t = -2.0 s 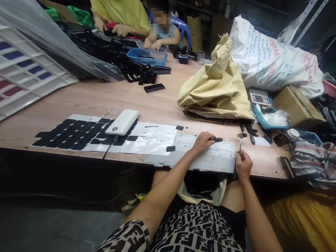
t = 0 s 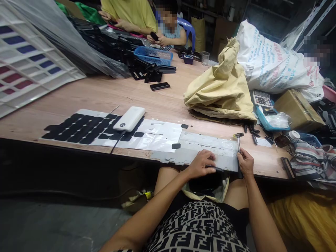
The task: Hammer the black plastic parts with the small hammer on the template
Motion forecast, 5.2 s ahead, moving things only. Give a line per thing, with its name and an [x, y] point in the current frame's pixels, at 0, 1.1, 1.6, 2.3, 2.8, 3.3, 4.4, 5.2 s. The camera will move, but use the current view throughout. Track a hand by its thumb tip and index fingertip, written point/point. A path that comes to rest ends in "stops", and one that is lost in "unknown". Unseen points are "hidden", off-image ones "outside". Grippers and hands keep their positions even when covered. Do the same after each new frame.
small hammer: [239, 149] [245, 148] [246, 149] [241, 149] [230, 155] [226, 155] [238, 151] [239, 155]
black plastic part: hidden hidden [231, 135] [221, 143] [221, 143] [221, 143] hidden hidden
left hand: [215, 169]/[216, 167] [248, 128]/[243, 130] [230, 137]/[229, 136] [218, 145]/[220, 140] [219, 144]/[220, 143] [219, 145]/[220, 143] [213, 172]/[215, 171] [256, 142]/[257, 143]
right hand: [238, 153]/[239, 148] [243, 153]/[245, 149] [243, 153]/[245, 148] [239, 154]/[241, 148] [230, 161]/[229, 154] [227, 161]/[226, 154] [237, 156]/[238, 150] [237, 156]/[236, 152]

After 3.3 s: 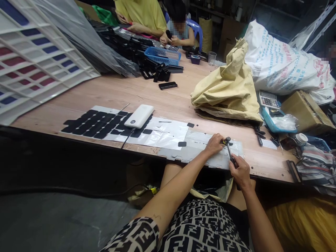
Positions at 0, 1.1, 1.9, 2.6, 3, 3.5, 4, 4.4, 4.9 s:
small hammer: [231, 155] [243, 152] [244, 156] [243, 151] [243, 151] [234, 154] [228, 154] [241, 149] [241, 149]
black plastic part: hidden hidden hidden [226, 143] [223, 143] [223, 142] [221, 141] [223, 138] [219, 136]
left hand: [223, 145]/[225, 143] [218, 171]/[220, 170] [262, 143]/[262, 145] [226, 144]/[228, 143] [223, 145]/[224, 143] [224, 144]/[225, 142] [224, 145]/[224, 143] [222, 136]/[223, 141] [218, 133]/[219, 141]
right hand: [232, 161]/[231, 154] [242, 156]/[243, 151] [242, 157]/[241, 153] [242, 156]/[242, 151] [242, 156]/[243, 150] [234, 160]/[233, 153] [229, 160]/[228, 154] [240, 152]/[241, 148] [240, 152]/[241, 147]

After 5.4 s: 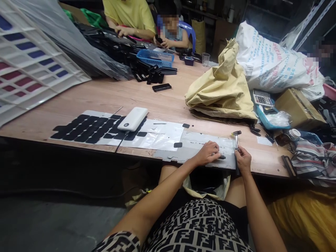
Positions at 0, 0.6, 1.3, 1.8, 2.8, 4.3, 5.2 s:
left hand: [220, 153]/[216, 157] [233, 150]/[232, 149] [250, 131]/[256, 130] [255, 134]/[256, 131] [218, 145]/[218, 144] [221, 145]/[220, 142] [214, 178]/[214, 169]

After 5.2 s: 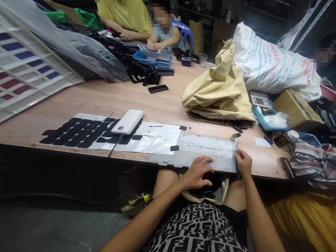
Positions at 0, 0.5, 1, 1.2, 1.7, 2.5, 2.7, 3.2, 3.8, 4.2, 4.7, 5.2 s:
small hammer: [237, 149] [240, 148] [239, 149] [239, 149] [239, 149] [227, 155] [224, 155] [239, 149] [239, 150] [245, 149] stops
black plastic part: [238, 130] [239, 129] [231, 134] [222, 139] [220, 143] [218, 143] [218, 142] [221, 144] hidden hidden hidden hidden
black plastic part: hidden hidden hidden hidden hidden hidden hidden hidden [242, 128] [242, 128] [240, 132] [219, 143]
left hand: [211, 181]/[212, 173] [236, 131]/[238, 129] [230, 135]/[229, 135] [221, 140]/[221, 139] [217, 145]/[218, 143] [218, 145]/[218, 143] [218, 145]/[217, 143] [218, 145]/[218, 144] [210, 181]/[211, 174] [237, 134]/[237, 131] [239, 132]/[239, 132] [219, 145]/[219, 143]
right hand: [236, 153]/[236, 148] [238, 152]/[239, 147] [238, 152]/[239, 148] [238, 152]/[238, 147] [237, 152]/[238, 148] [227, 160]/[226, 154] [225, 161]/[223, 154] [238, 152]/[239, 148] [237, 153]/[238, 148] [243, 152]/[244, 148] stops

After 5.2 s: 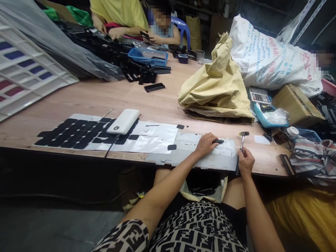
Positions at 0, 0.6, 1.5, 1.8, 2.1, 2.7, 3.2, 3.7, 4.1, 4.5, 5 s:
small hammer: [242, 147] [230, 150] [238, 146] [238, 146] [239, 146] [240, 146] [240, 145] [240, 146] [230, 150] [226, 151] [236, 147]
black plastic part: [218, 141] [217, 140] [217, 141] [216, 148] [212, 170] hidden hidden hidden hidden hidden hidden
black plastic part: hidden hidden hidden hidden hidden hidden [234, 126] [217, 141] stops
left hand: [217, 143]/[218, 141] [217, 142]/[217, 140] [217, 143]/[217, 141] [217, 152]/[217, 149] [209, 173]/[212, 169] [232, 132]/[233, 128] [234, 127]/[233, 126] [216, 143]/[216, 141] stops
right hand: [239, 150]/[241, 146] [230, 157]/[228, 150] [237, 149]/[237, 146] [237, 148]/[238, 145] [237, 149]/[238, 145] [238, 148]/[239, 145] [239, 149]/[239, 145] [238, 149]/[239, 145] [230, 156]/[229, 150] [226, 157]/[225, 151] [235, 152]/[235, 147]

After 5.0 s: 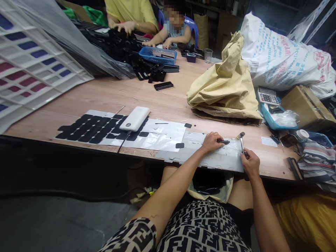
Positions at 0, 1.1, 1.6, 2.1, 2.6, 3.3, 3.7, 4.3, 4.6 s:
small hammer: [243, 149] [247, 149] [247, 149] [248, 149] [239, 153] [233, 152] [245, 148] stops
left hand: [224, 144]/[223, 142] [232, 148]/[232, 143] [247, 127]/[245, 127] [224, 144]/[225, 141] [224, 143]/[225, 141] [224, 143]/[225, 141] [226, 145]/[226, 142] [217, 171]/[220, 163] [237, 130]/[238, 126]
right hand: [242, 154]/[242, 149] [245, 152]/[246, 148] [246, 152]/[247, 148] [246, 152]/[247, 148] [239, 159]/[238, 152] [234, 157]/[232, 151] [244, 151]/[244, 147] stops

